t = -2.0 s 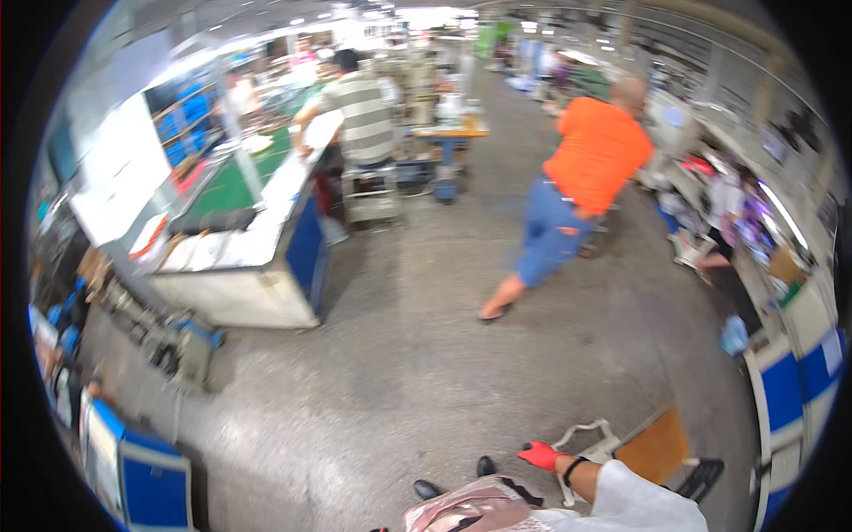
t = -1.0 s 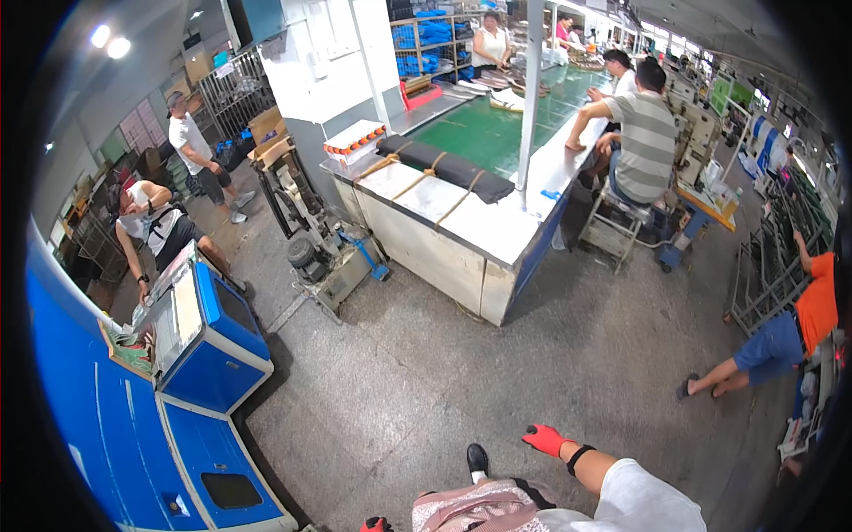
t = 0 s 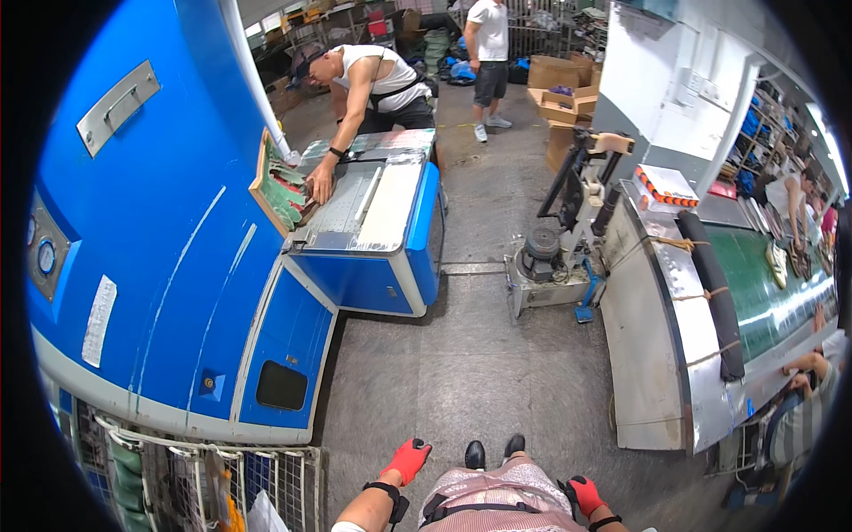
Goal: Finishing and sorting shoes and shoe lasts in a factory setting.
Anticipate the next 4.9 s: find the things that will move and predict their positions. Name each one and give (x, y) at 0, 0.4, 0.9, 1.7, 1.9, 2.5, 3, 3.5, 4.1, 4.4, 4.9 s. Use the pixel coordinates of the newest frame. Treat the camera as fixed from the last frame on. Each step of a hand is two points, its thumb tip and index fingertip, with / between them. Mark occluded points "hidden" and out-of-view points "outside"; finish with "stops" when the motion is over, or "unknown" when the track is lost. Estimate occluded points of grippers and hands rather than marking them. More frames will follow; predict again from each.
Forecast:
left hand: (426, 448)/(421, 451) (404, 456)/(403, 464) (409, 399)/(404, 402) (410, 386)/(404, 393) (409, 384)/(403, 389) (411, 397)/(401, 398) (412, 395)/(402, 399) stops
right hand: (568, 486)/(568, 486) (562, 426)/(561, 431) (548, 329)/(548, 328) (541, 361)/(539, 364) (540, 361)/(538, 363) (539, 365)/(538, 368) stops

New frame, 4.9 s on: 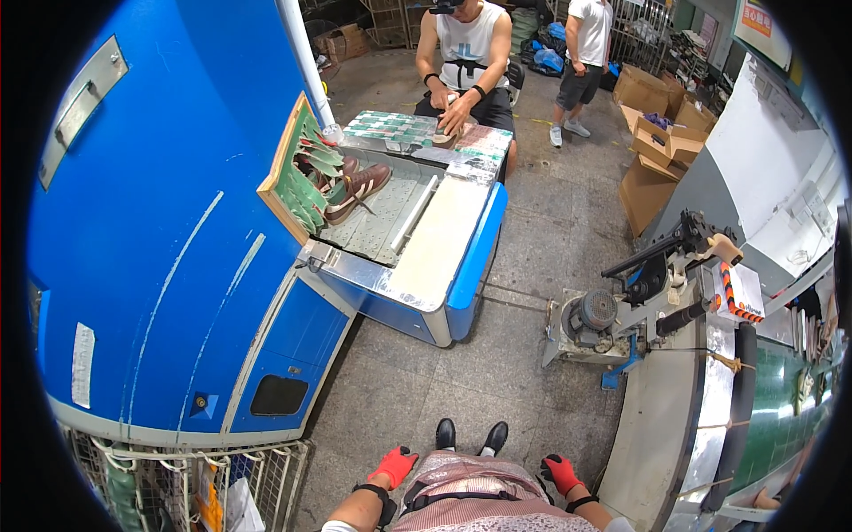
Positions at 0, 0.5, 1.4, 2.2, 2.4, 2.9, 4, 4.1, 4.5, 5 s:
brown sneaker with white stripes: (446, 134) (446, 134) (446, 134) (446, 134) (478, 140) (513, 195) (766, 320) (768, 318) (764, 332) (760, 332)
right hand: (545, 460)/(542, 460) (544, 460)/(542, 460) (547, 457)/(544, 457) (579, 416)/(576, 416) (589, 412)/(587, 412) (587, 439)/(587, 448) (725, 330)/(739, 311) (717, 322)/(734, 301) (708, 318)/(726, 284) (706, 325)/(730, 295)

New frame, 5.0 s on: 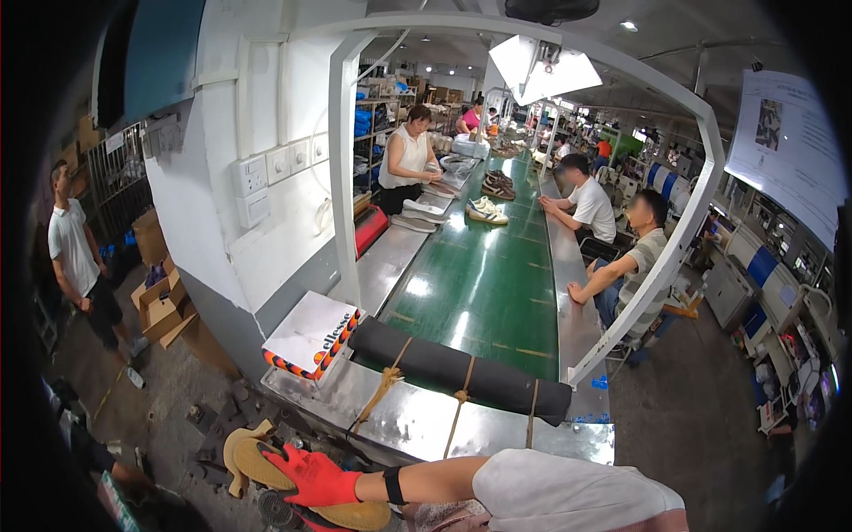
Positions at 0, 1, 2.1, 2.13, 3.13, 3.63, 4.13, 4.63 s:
brown sneaker with white stripes: (304, 484) (342, 525) (389, 415) (396, 404) (409, 420) stops
green shoe last: hidden (280, 486) (366, 459) (392, 446) hidden hidden hidden hidden
left hand: (341, 516)/(317, 499) outside (391, 444)/(380, 432) (394, 439)/(383, 427) outside outside outside unknown
right hand: (291, 499)/(266, 448) (336, 484)/(327, 471) (408, 431)/(397, 440) (417, 424)/(407, 433) (382, 435)/(385, 421) (353, 510)/(342, 495) (368, 520)/(360, 513) (384, 506)/(380, 500)

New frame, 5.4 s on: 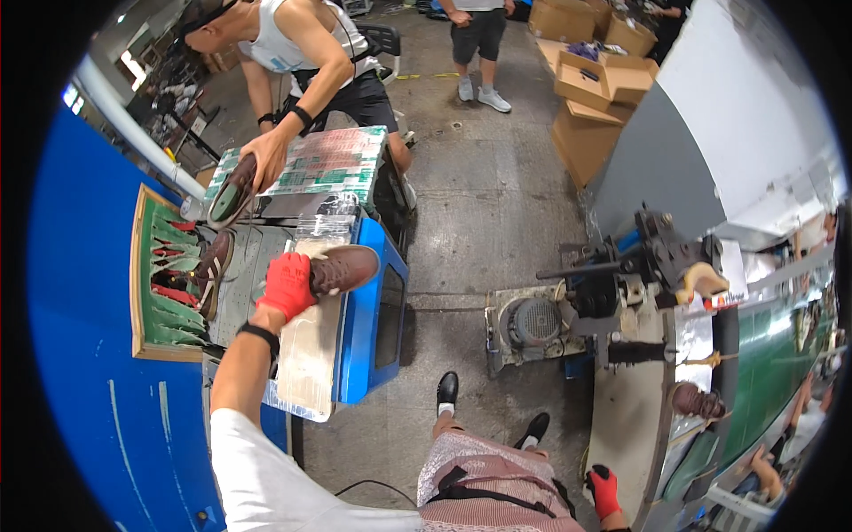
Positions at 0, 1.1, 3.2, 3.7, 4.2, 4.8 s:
brown sneaker with white stripes: (696, 400) (696, 400) (696, 400) (696, 400) (696, 395) (700, 371)
brown sneaker with white stripes: (330, 273) (668, 376) (570, 481) (570, 456) (665, 414) (703, 361)
green shoe last: hidden hidden (651, 381) (735, 413) (687, 466) (695, 455)
left hand: (315, 299)/(307, 267) (660, 401)/(658, 366) (563, 494)/(576, 467) (602, 464)/(603, 437) (688, 447)/(701, 430) (751, 368)/(745, 357)
right hand: (591, 472)/(593, 466) (691, 392)/(721, 349) (667, 388)/(655, 378) (714, 459)/(736, 417) (689, 473)/(701, 472) (690, 455)/(701, 453)

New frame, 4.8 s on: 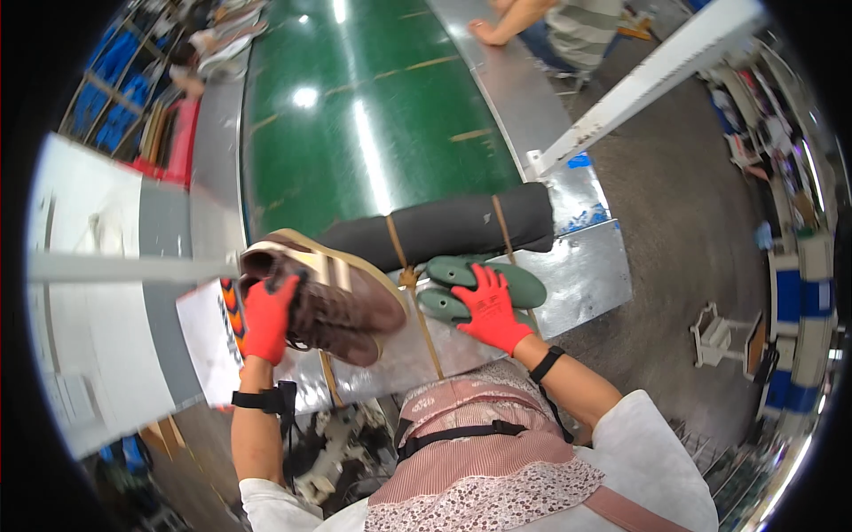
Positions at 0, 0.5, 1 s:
green shoe last: (487, 279) (508, 334) (526, 347)
green shoe last: (459, 309) (486, 307) (519, 326)
left hand: (290, 283)/(284, 280) (386, 245)/(389, 241) (478, 325)/(479, 319)
right hand: (458, 325)/(456, 293) (469, 359)/(480, 344) (486, 375)/(509, 362)

